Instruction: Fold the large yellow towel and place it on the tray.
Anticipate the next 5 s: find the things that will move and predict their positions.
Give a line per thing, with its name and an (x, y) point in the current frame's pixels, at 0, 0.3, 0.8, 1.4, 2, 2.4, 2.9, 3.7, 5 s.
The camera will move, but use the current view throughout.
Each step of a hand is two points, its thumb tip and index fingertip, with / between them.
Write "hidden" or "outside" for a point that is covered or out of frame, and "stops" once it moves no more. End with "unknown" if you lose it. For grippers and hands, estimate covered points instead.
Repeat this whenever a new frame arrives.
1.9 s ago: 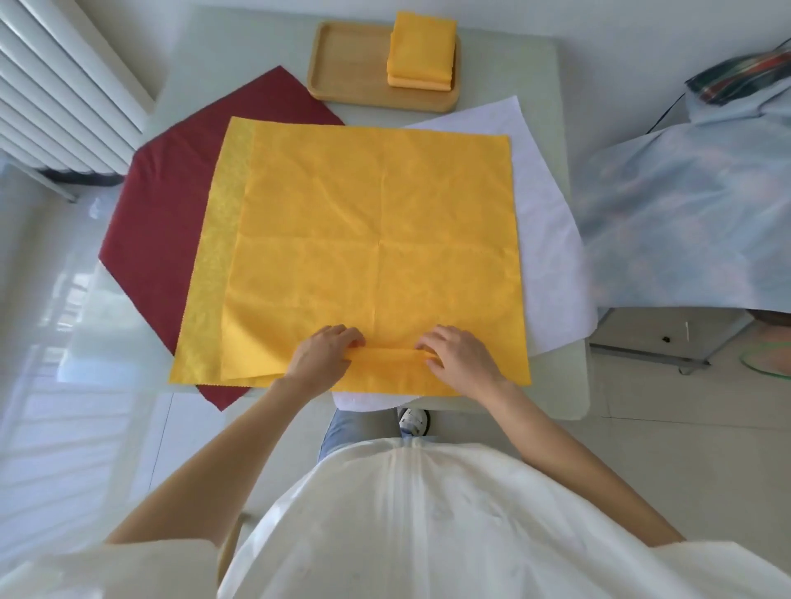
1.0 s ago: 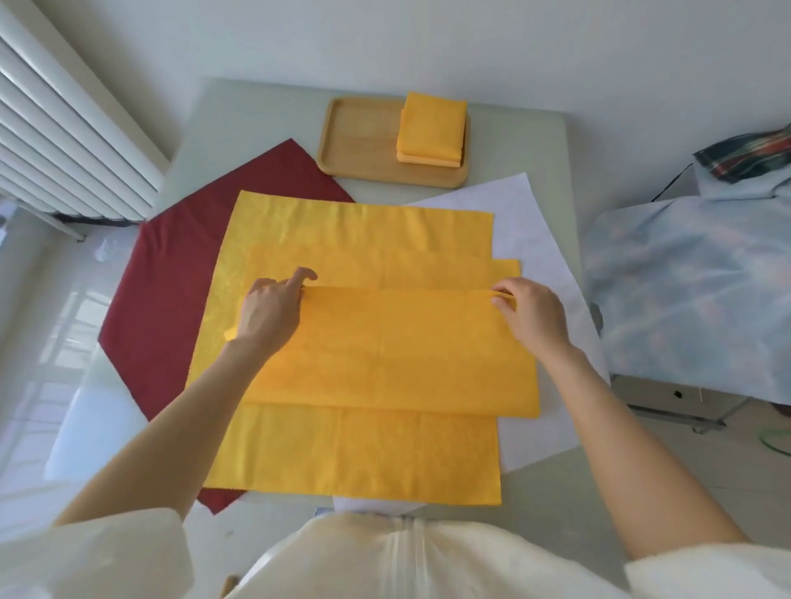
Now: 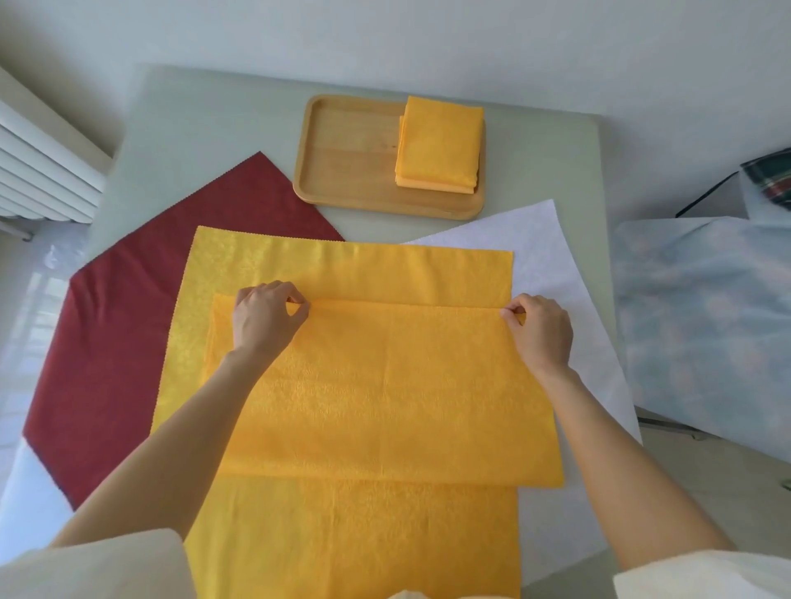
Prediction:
yellow towel: (386, 389) (384, 388) (383, 383) (380, 395) (379, 396) (425, 388) (452, 399) (468, 401) (465, 418)
left hand: (302, 302)/(297, 304) (307, 315)/(298, 294) (337, 460)/(332, 420) (226, 453)/(181, 441) (197, 457)/(183, 441) (455, 444)/(459, 427) (407, 496)/(412, 447) (399, 496)/(403, 476) (407, 492)/(404, 480)
right hand: (505, 309)/(512, 313) (470, 338)/(470, 322) (368, 469)/(370, 422) (363, 469)/(364, 404) (360, 472)/(362, 409) (511, 429)/(498, 414) (522, 446)/(535, 433) (549, 455)/(557, 456) (530, 492)/(528, 492)

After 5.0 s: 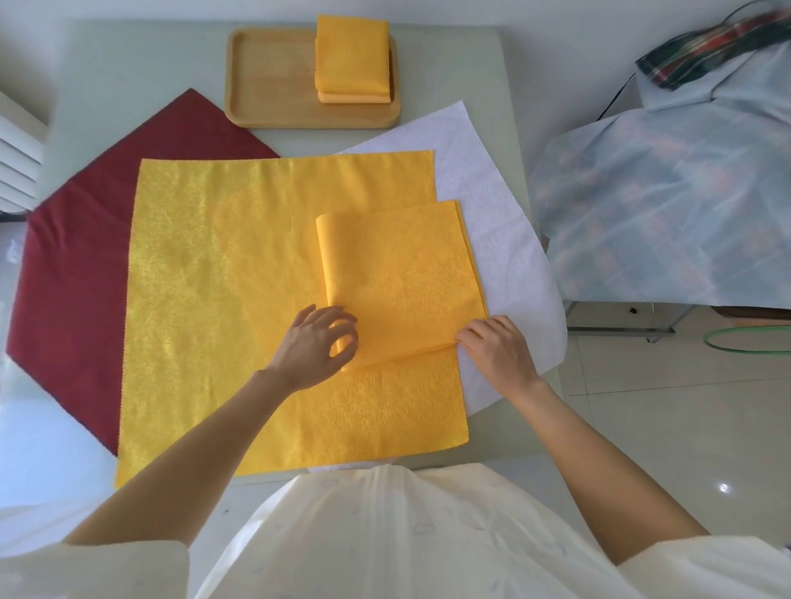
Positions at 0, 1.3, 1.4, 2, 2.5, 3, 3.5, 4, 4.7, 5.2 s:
yellow towel: (400, 284) (398, 253) (397, 253) (400, 268) (419, 288) (418, 289) (422, 272) (421, 246) (421, 251) (417, 238)
left hand: (354, 343)/(354, 342) (331, 278)/(322, 287) (333, 276)/(315, 271) (329, 269)/(331, 267) (380, 346)/(367, 326) (384, 319)/(392, 299) (379, 305)/(384, 283) (388, 247)/(379, 257) (403, 252)/(414, 217) (394, 225)/(394, 208)
right hand: (467, 343)/(463, 341) (431, 205)/(431, 209) (431, 205)/(431, 209) (435, 209)/(429, 201) (463, 310)/(445, 290) (459, 317)/(438, 300) (460, 290)/(456, 284) (457, 256)/(462, 233) (449, 246)/(446, 229) (440, 222)/(425, 201)

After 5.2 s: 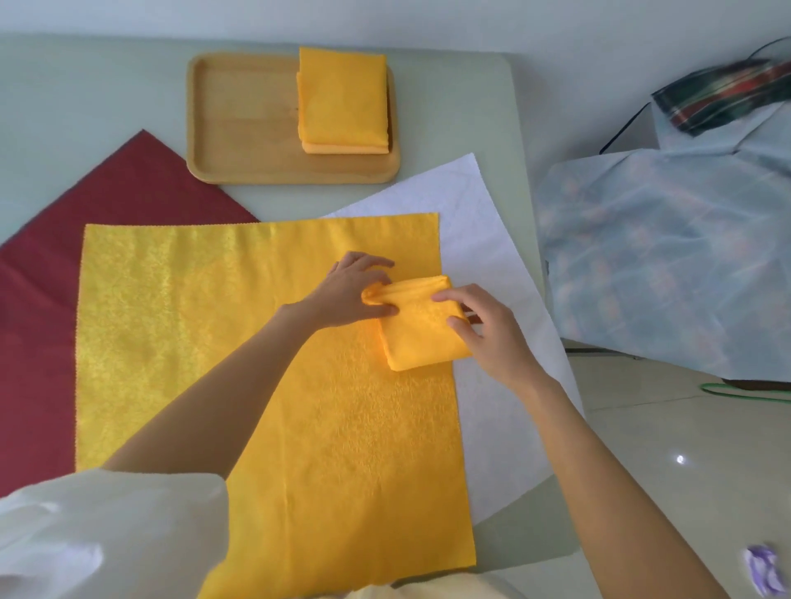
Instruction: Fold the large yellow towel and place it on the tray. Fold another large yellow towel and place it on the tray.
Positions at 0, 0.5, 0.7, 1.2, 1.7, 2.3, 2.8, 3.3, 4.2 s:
yellow towel: (420, 324) (338, 127) (335, 82) stops
yellow towel: (284, 395) (284, 395) (284, 395) (284, 395) (284, 395) (284, 393) (327, 375) (323, 376) (325, 399)
left hand: (394, 309)/(393, 284) (295, 120)/(268, 90) (292, 81)/(303, 49) (302, 79)/(303, 45) (299, 77)/(295, 58) (329, 334)/(302, 281) (348, 336)/(327, 282) (340, 442)/(331, 416) (285, 532)/(293, 518)
right hand: (450, 319)/(433, 298) (372, 123)/(370, 81) (366, 81)/(361, 41) (369, 80)/(369, 48) (376, 84)/(377, 54) (423, 322)/(442, 288) (472, 305)/(467, 267) (388, 492)/(390, 485) (453, 515)/(426, 496)

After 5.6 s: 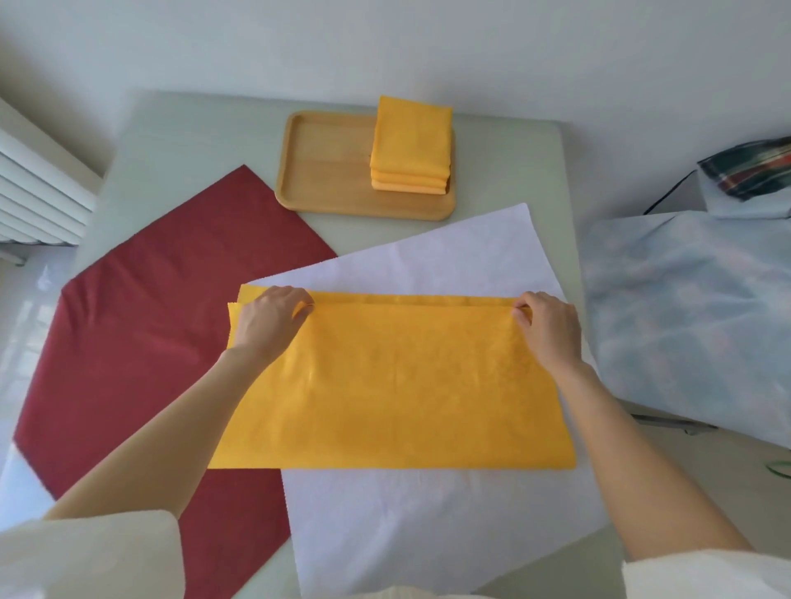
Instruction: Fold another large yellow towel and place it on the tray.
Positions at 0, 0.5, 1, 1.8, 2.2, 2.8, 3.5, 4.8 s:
yellow towel: (398, 380) (398, 375) (397, 372) (401, 372) (395, 377) (459, 376) (481, 379) (469, 388)
left hand: (307, 304)/(307, 300) (307, 294)/(306, 293) (329, 327)/(326, 308) (255, 441)/(216, 406) (232, 423)/(217, 410) (463, 453)/(456, 415) (421, 464)/(437, 446) (424, 478)/(414, 470)
right hand: (517, 309)/(519, 310) (511, 299)/(516, 300) (468, 345)/(464, 325) (379, 450)/(384, 394) (374, 442)/(383, 388) (490, 405)/(501, 401) (556, 427)/(551, 424) (534, 463)/(527, 457)

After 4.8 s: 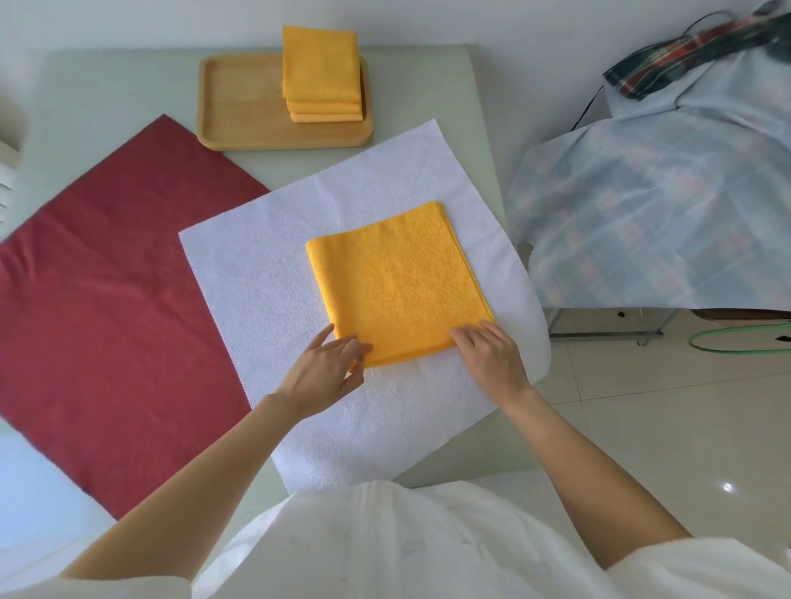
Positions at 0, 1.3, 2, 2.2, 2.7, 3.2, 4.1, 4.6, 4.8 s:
yellow towel: (398, 284) (384, 254) (373, 253) (374, 256) (387, 287) (389, 289) (394, 250) stops
left hand: (363, 362)/(356, 361) (335, 300)/(328, 305) (319, 259)/(300, 238) (318, 257)/(316, 252) (356, 354)/(341, 321) (362, 354)/(375, 294) (365, 255)/(356, 269) (368, 249)/(352, 267) (369, 243)/(345, 243)
right hand: (467, 345)/(458, 338) (417, 210)/(416, 207) (402, 207)/(403, 208) (401, 206)/(398, 199) (433, 303)/(416, 285) (429, 325)/(412, 307) (431, 271)/(443, 260) (424, 248)/(430, 228) (422, 250)/(427, 230)

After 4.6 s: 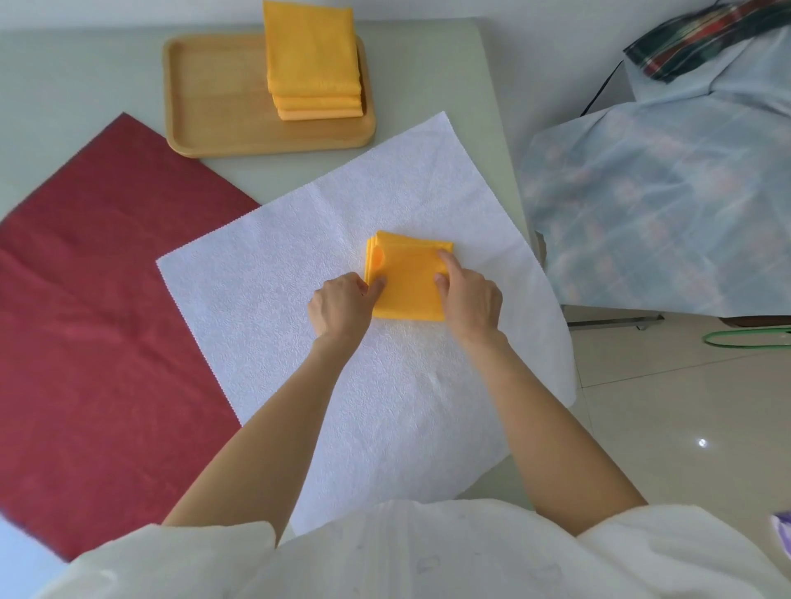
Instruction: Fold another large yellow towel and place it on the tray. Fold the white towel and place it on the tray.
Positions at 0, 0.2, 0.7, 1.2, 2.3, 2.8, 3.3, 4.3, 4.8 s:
yellow towel: (409, 277) (409, 276) (409, 277) (370, 289) (211, 87) stops
white towel: (383, 340) (383, 340) (383, 340) (383, 340) (383, 340) (383, 340) (405, 289) (375, 329) (295, 347)
left hand: (378, 274)/(360, 291) (379, 265)/(351, 265) (384, 250)/(392, 207) (337, 253)/(336, 263) (175, 98)/(162, 54) (174, 85)/(158, 52) (205, 306)/(172, 267) (228, 391)/(200, 366) (212, 437)/(208, 414)
right hand: (441, 270)/(446, 244) (438, 270)/(443, 246) (438, 268)/(434, 242) (409, 291)/(397, 265) (245, 101)/(234, 42) (238, 99)/(234, 56) (316, 297)/(313, 264) (363, 436)/(362, 389) (339, 470)/(336, 450)

